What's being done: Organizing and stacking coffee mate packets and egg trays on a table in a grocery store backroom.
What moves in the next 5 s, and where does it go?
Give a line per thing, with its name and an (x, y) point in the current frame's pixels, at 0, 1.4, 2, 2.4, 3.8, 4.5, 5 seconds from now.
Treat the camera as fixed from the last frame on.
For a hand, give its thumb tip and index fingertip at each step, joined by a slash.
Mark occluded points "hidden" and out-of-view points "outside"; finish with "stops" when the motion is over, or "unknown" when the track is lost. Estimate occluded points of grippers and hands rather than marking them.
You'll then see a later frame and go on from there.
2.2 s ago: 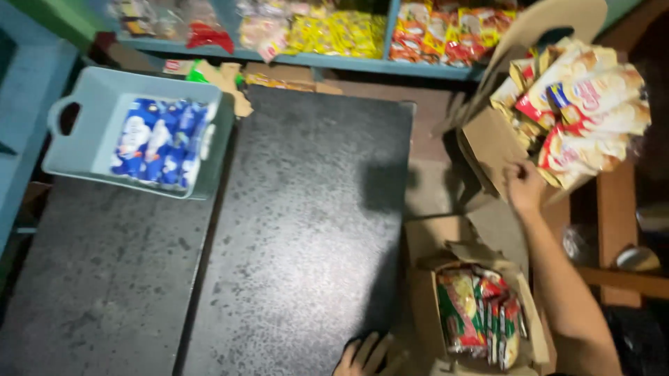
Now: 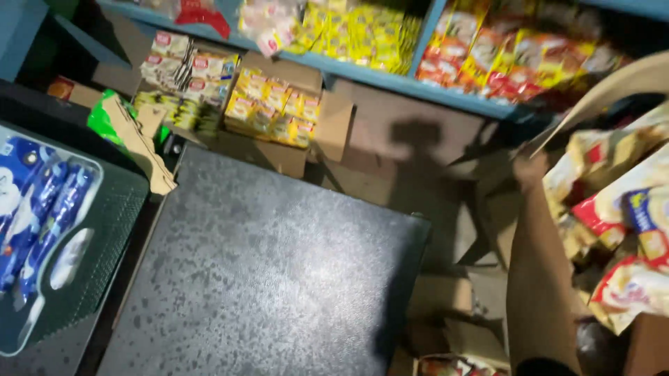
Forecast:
beige plastic chair: (596, 96) (386, 202) (390, 202) (381, 250) stops
cardboard box of Coffee mate pouches: (612, 225) (494, 237) (492, 237) (502, 297) stops
Coffee mate pouch with blue promo label: (650, 214) (533, 215) (528, 220) (525, 264) (525, 264) (555, 251) outside
red and cream Coffee mate pouch: (619, 198) (474, 244) (473, 245) (480, 302) stops
right hand: (513, 145)/(517, 148) (403, 278)/(403, 248) (400, 279)/(403, 266) (455, 319)/(449, 307) (425, 279)/(450, 254) (553, 263)/(560, 266) outside

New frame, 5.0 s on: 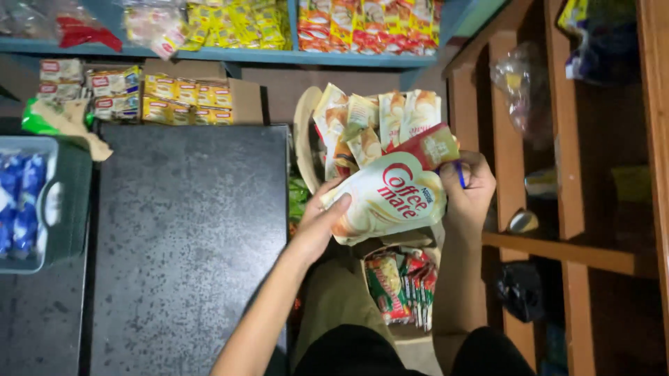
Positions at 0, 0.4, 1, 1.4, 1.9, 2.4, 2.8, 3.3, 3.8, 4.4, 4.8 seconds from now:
Coffee mate pouch with blue promo label: (392, 191) (326, 198) (104, 352) outside outside outside outside outside outside outside outside
left hand: (348, 199)/(344, 179) (258, 219)/(257, 215) outside outside outside outside outside outside outside outside outside
right hand: (450, 171)/(456, 166) (381, 161)/(376, 153) (178, 361)/(159, 360) outside outside outside outside outside outside outside outside

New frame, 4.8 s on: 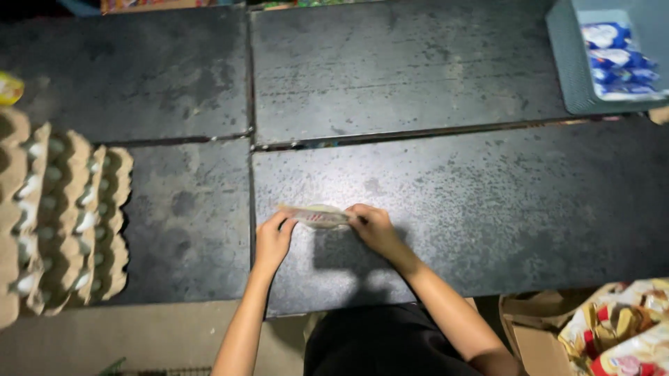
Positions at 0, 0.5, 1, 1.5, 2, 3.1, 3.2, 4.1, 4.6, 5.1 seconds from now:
Coffee mate pouch with blue promo label: (318, 216) (323, 215) (209, 166) (143, 141) (140, 145) (122, 154) stops
left hand: (294, 221)/(292, 214) (287, 222)/(287, 214) (187, 185)/(186, 184) (129, 164)/(123, 158) (132, 166)/(130, 161) (164, 191)/(138, 190) (172, 196)/(147, 192) (512, 248)/(525, 237) (641, 314)/(659, 314) (649, 351)/outside
right hand: (347, 220)/(347, 216) (330, 230)/(337, 211) (222, 192)/(248, 183) (172, 158)/(177, 153) (173, 159)/(177, 155) (217, 181)/(206, 150) (228, 187)/(217, 156) (475, 239)/(475, 227) (606, 311)/(615, 301) (634, 369)/outside

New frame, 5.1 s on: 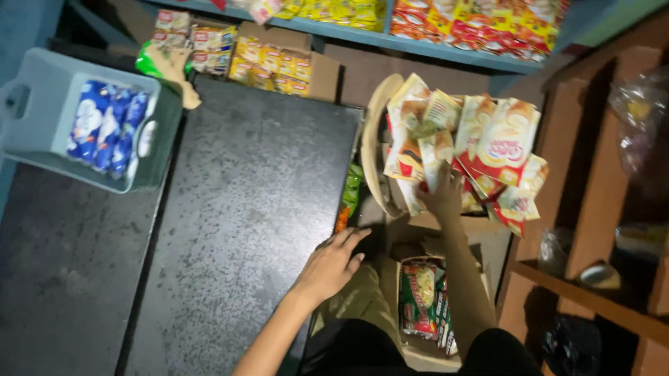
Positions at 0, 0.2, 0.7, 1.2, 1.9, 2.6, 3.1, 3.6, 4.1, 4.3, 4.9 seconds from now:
red and cream Coffee mate pouch: (437, 159) (453, 162) (300, 205) (156, 309) outside outside outside outside outside outside outside
left hand: (362, 259)/(369, 231) (352, 270)/(355, 241) (225, 237)/(244, 204) outside/(132, 350) outside outside outside outside outside outside outside
right hand: (418, 188)/(445, 163) (450, 187)/(454, 180) (334, 212)/(325, 215) (238, 332)/(203, 269) outside outside outside outside outside outside outside

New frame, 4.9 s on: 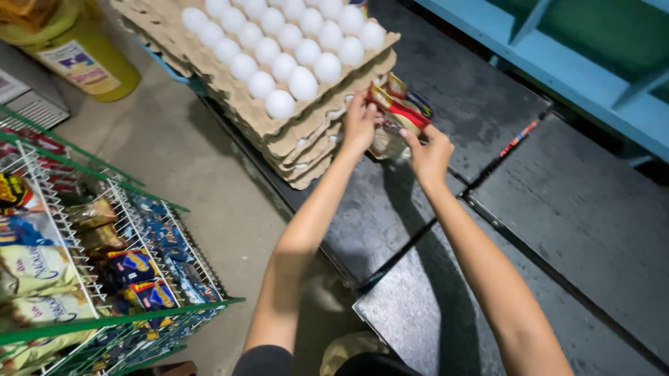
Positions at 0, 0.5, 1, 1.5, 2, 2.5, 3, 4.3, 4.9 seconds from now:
left hand: (374, 105)/(374, 90) (377, 107)/(374, 81) (379, 124)/(363, 84) (391, 154)/(375, 119) (400, 163)/(382, 133) (614, 343)/(640, 323) outside outside outside
right hand: (402, 131)/(412, 124) (411, 125)/(419, 116) (414, 122)/(419, 114) (413, 129)/(416, 123) (486, 191)/(519, 170) outside outside outside outside

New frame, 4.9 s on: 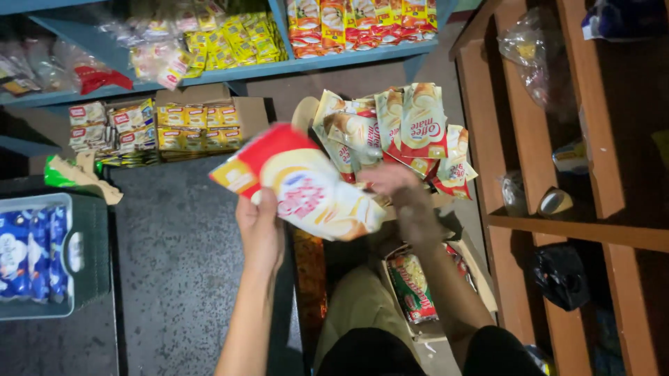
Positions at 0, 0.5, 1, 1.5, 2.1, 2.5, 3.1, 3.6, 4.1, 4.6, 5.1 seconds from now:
red and cream Coffee mate pouch: (299, 183) (325, 197) (314, 199) (325, 195) (342, 194) (338, 219) (290, 249) (201, 296) (168, 366) outside outside
left hand: (270, 190)/(269, 172) (324, 216)/(319, 202) (295, 200)/(297, 204) (331, 226)/(327, 191) (320, 224)/(319, 225) (297, 254)/(293, 227) (289, 318)/(267, 285) (180, 366)/(141, 356) outside outside outside
right hand: (390, 206)/(377, 179) (355, 177)/(352, 170) (338, 194)/(335, 196) (360, 207)/(353, 194) (375, 193)/(377, 189) (349, 170)/(341, 170) (293, 209)/(284, 223) (216, 276)/(206, 260) (183, 362)/(162, 350) outside outside

